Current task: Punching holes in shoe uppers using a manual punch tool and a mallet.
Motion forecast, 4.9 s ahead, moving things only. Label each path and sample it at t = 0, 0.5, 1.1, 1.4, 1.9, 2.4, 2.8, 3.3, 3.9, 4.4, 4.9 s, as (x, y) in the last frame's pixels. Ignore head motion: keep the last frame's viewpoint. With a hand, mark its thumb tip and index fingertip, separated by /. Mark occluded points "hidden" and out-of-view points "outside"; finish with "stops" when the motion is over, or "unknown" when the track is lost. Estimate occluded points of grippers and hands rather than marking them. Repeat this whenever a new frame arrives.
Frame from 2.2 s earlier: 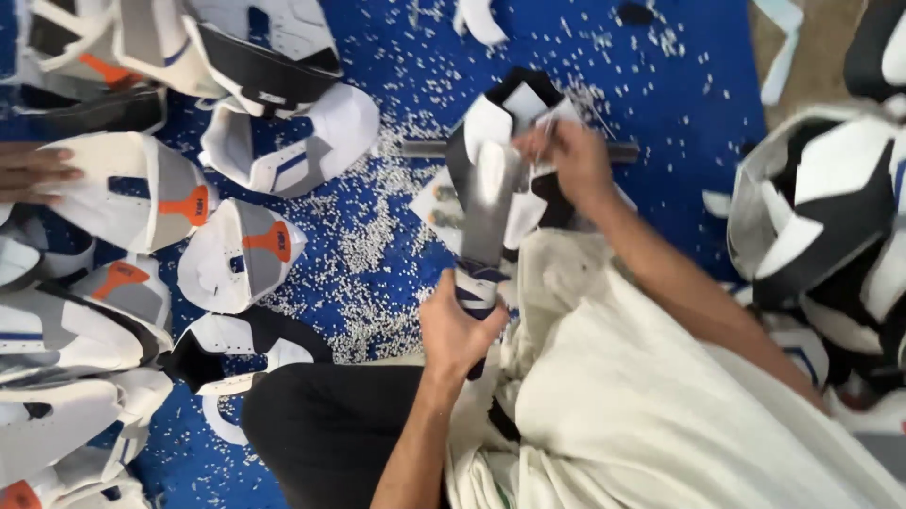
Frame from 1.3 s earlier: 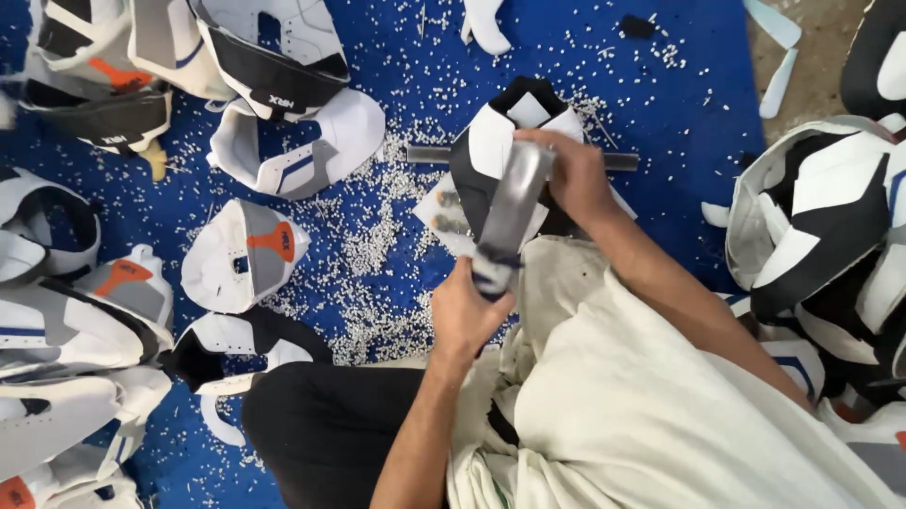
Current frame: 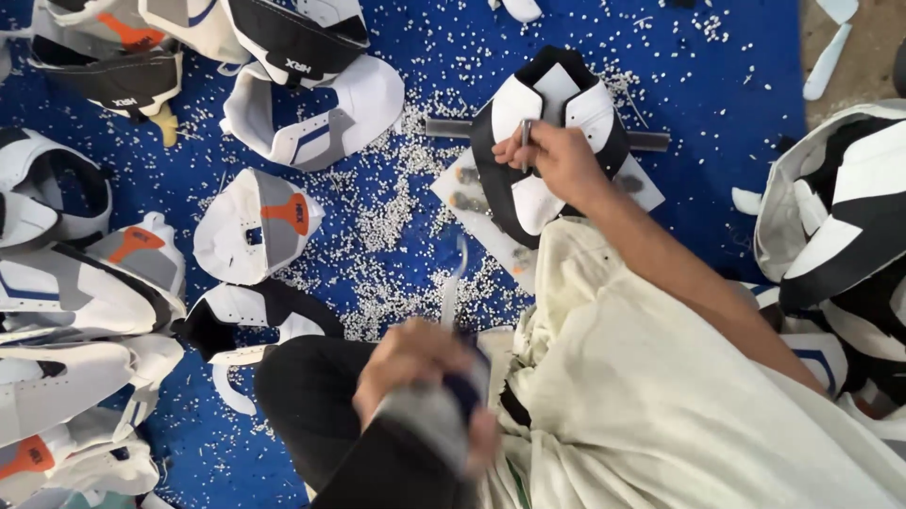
flat metal bar mallet with wrapped handle: (411, 445) (449, 278) (487, 233) (464, 317) (481, 261) (470, 309) (432, 315) (436, 292) (463, 310) stops
thin metal hole punch: (525, 141) (538, 128) (545, 106) (534, 132) (529, 130) (538, 116) (547, 84) (649, 78) outside hidden hidden
black and white shoe upper: (546, 144) (546, 144) (546, 144) (546, 144) (546, 144) (546, 144) (546, 144) (546, 144) outside outside hidden
black and white shoe upper: hidden hidden hidden hidden hidden hidden hidden hidden hidden outside (587, 51)
left hand: (485, 397)/(428, 374) (496, 326)/(460, 313) (509, 295)/(478, 279) (498, 292)/(476, 289) (509, 274)/(480, 258) (500, 281)/(476, 276) (512, 307)/(465, 292) (452, 351)/(411, 335) (486, 66)/(461, 48) (407, 192)/(409, 148) (512, 74)/(509, 39)
right hand: (523, 147)/(516, 152) (532, 123)/(524, 127) (539, 103)/(532, 108) (532, 136)/(518, 136) (531, 133)/(519, 136) (522, 122)/(523, 122) (533, 74)/(534, 85) (649, 64)/(624, 70) outside (690, 170)/(663, 142) (624, 50)/(637, 18)

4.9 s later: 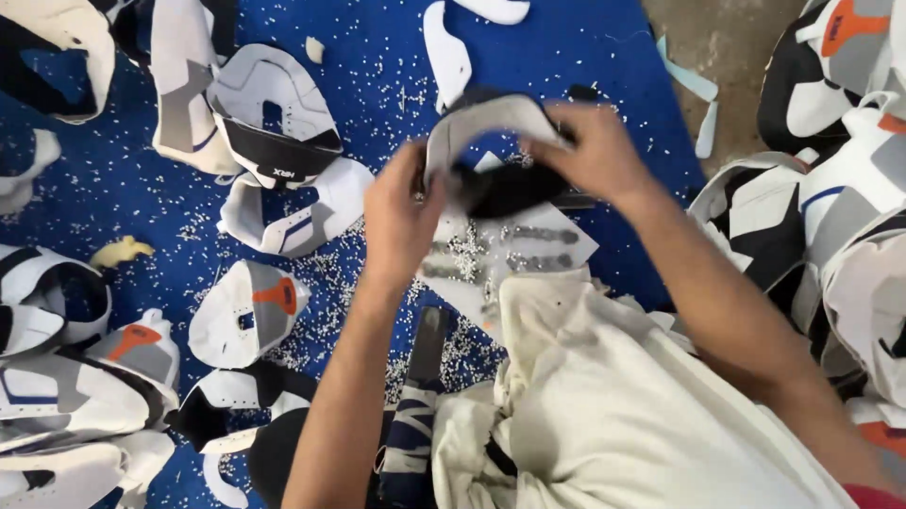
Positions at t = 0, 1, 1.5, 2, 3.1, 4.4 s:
black and white shoe upper: (495, 153) (490, 227) (446, 246) (454, 251) (457, 253) (496, 183)
left hand: (440, 174)/(434, 150) (513, 317)/(507, 316) (476, 255)/(470, 226) (464, 235)/(468, 212) (488, 297)/(484, 258) (448, 193)/(455, 155)
right hand: (524, 149)/(530, 127) (485, 238)/(473, 224) (494, 243)/(496, 239) (505, 247)/(505, 241) (519, 276)/(495, 253) (564, 185)/(574, 141)

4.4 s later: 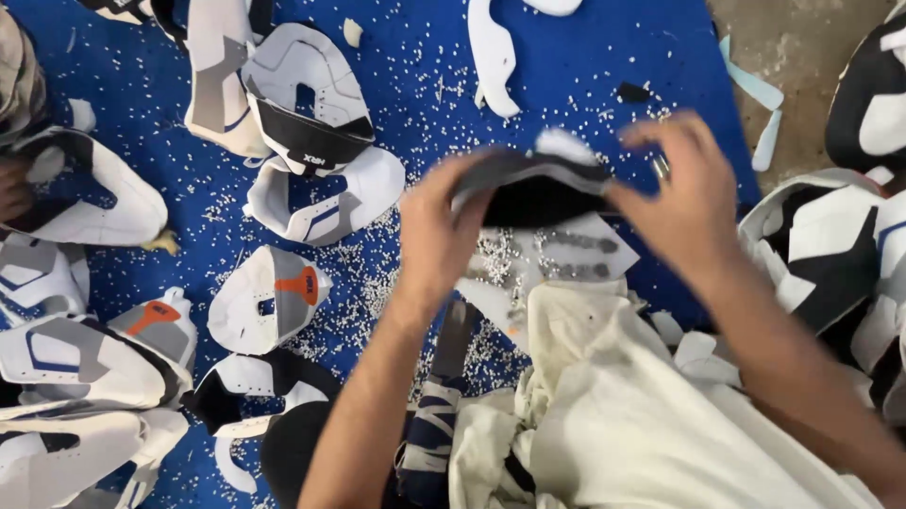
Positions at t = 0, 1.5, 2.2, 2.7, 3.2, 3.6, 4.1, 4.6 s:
flat metal bar mallet with wrapped handle: (442, 382) (423, 367) (499, 288) (365, 450) (478, 297) (493, 289) (489, 278) (485, 286)
thin metal hole punch: (661, 170) (528, 214) (531, 206) (533, 201) (538, 184) (538, 201) (545, 179) (550, 179)
black and white shoe upper: (538, 184) (522, 218) stops
left hand: (482, 189)/(494, 149) (440, 414)/(406, 368) (505, 347)/(478, 328) (499, 409)/(451, 380) (507, 347)/(473, 338) (508, 339)/(481, 331) (509, 331)/(481, 325) (503, 330)/(481, 321)
right hand: (612, 187)/(630, 139) (519, 218)/(519, 218) (538, 239)/(508, 218) (524, 200)/(519, 209) (534, 180)/(529, 185) (532, 204)/(519, 205) (537, 179)/(531, 188) (545, 175)/(533, 181)

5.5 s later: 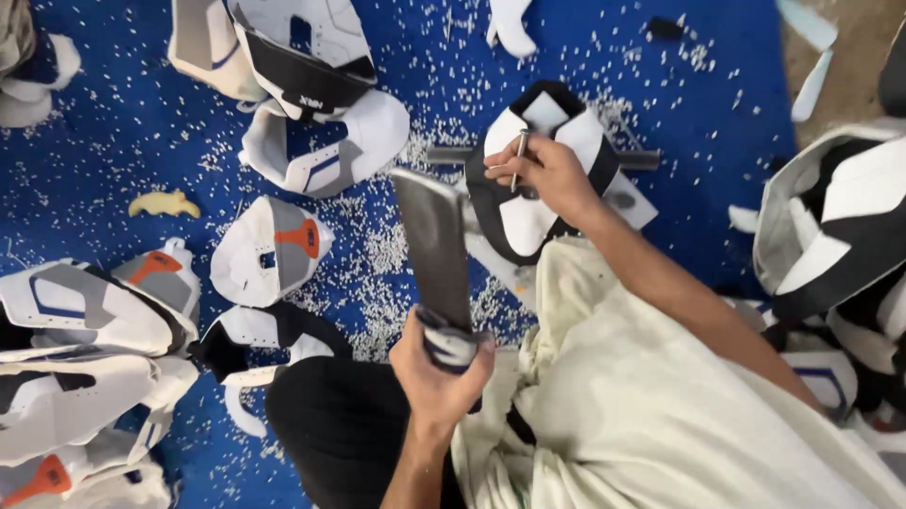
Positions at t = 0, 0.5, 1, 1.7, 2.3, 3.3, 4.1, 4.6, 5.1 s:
flat metal bar mallet with wrapped handle: (440, 280) (477, 251) (478, 247) (452, 313) (476, 235) (446, 342) stops
thin metal hole punch: (518, 160) hidden hidden (513, 132) (503, 149) (704, 158) hidden hidden hidden
white and grey shoe upper with blue stripes and orange heel: hidden hidden hidden hidden hidden outside (665, 118) (535, 192) (542, 89)
left hand: (488, 334)/(452, 325) (490, 306)/(465, 293) (492, 300)/(467, 291) (494, 296)/(458, 282) (491, 279)/(463, 271) (446, 221)/(417, 196) (462, 216)/(457, 181) (502, 250)/(453, 209) (489, 140)/(509, 101)
right hand: (510, 156)/(509, 158) (507, 200)/(483, 181) (505, 179)/(491, 171) (509, 118)/(506, 121) (499, 143)/(496, 136) (681, 169)/(669, 151) (660, 248)/(634, 200) (584, 207)/(578, 198) (597, 62)/(579, 39)

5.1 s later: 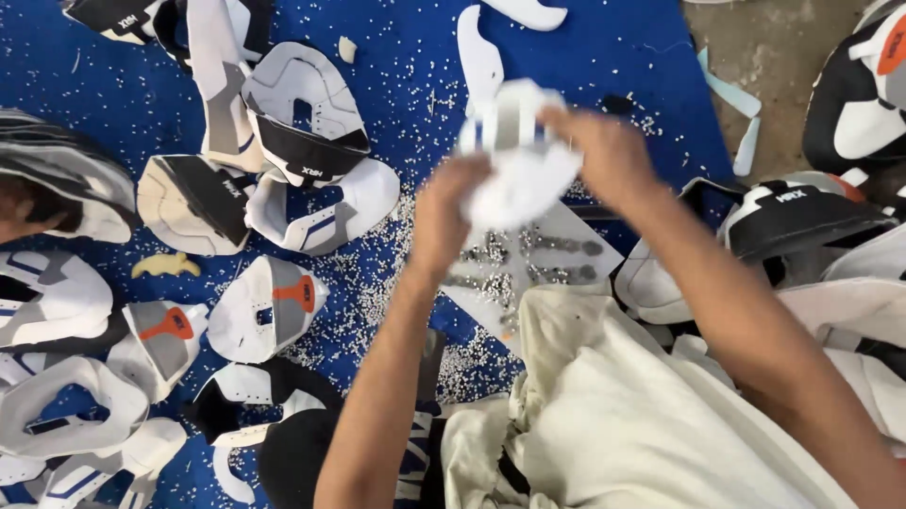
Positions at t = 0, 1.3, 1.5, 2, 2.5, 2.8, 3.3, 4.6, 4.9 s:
flat metal bar mallet with wrapped handle: (425, 403) (427, 385) (445, 357) (477, 311) (422, 473) (472, 301) (479, 298) (432, 439) (495, 287)
thin metal hole punch: hidden (521, 225) (514, 233) (531, 222) (521, 229) (532, 200) (531, 199) (544, 174) (562, 170)
white and grey shoe upper with blue stripes and orange heel: (515, 158) (514, 223) stops
left hand: (471, 203)/(487, 170) (442, 427)/(396, 371) (463, 431)/(399, 361) (491, 364)/(467, 353) (488, 401)/(451, 388) (497, 358)/(469, 348) (501, 349)/(471, 339) (514, 369)/(455, 354) (507, 333)/(482, 325)
right hand: (560, 136)/(543, 118) (509, 236)/(510, 237) (506, 240)/(505, 240) (514, 229)/(505, 228) (511, 233)/(505, 235) (524, 203)/(518, 207) (520, 199)/(515, 205) (534, 172)/(532, 181) (546, 173)/(545, 183)

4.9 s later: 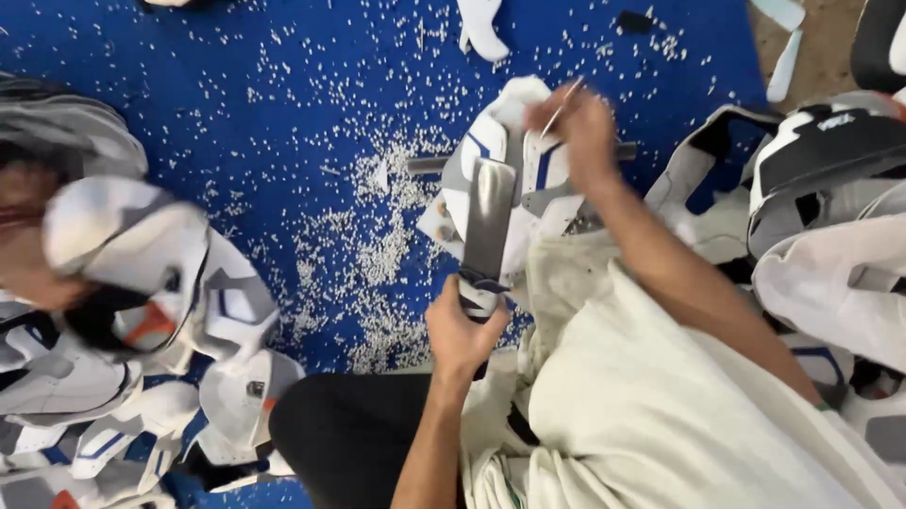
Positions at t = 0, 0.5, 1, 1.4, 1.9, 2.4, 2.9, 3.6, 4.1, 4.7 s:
flat metal bar mallet with wrapped handle: (486, 247) (334, 503) (411, 287) (449, 262) (451, 252) (450, 260) (438, 249) (444, 360) stops
thin metal hole punch: (561, 107) (475, 171) (481, 154) (485, 153) (489, 152) (496, 126) (489, 108) (652, 111) hidden hidden
white and grey shoe upper with blue stripes and orange heel: (515, 170) (515, 170) (515, 170) (515, 170) (515, 170) (515, 170) (515, 170) (515, 170) (490, 99) hidden
black and white shoe upper with pale lining: (705, 184) (705, 184) (705, 184) (705, 184) (705, 184) (705, 184) (705, 184) (705, 184) (721, 202) (495, 242)
left hand: (502, 294)/(475, 287) (439, 464)/(359, 438) (464, 333)/(426, 323) (470, 306)/(443, 298) (475, 306)/(448, 299) (475, 307)/(444, 302) (467, 307)/(436, 304) (442, 377)/(407, 347) (438, 149)/(416, 139) (477, 261)/(477, 230)
right hand: (542, 112)/(542, 124) (471, 173)/(466, 176) (479, 147)/(473, 157) (477, 197)/(466, 186) (474, 149)/(470, 155) (489, 119)/(485, 124) (484, 109)/(480, 119) (638, 121)/(628, 118) (720, 175)/(709, 163) (541, 256)/(531, 221)

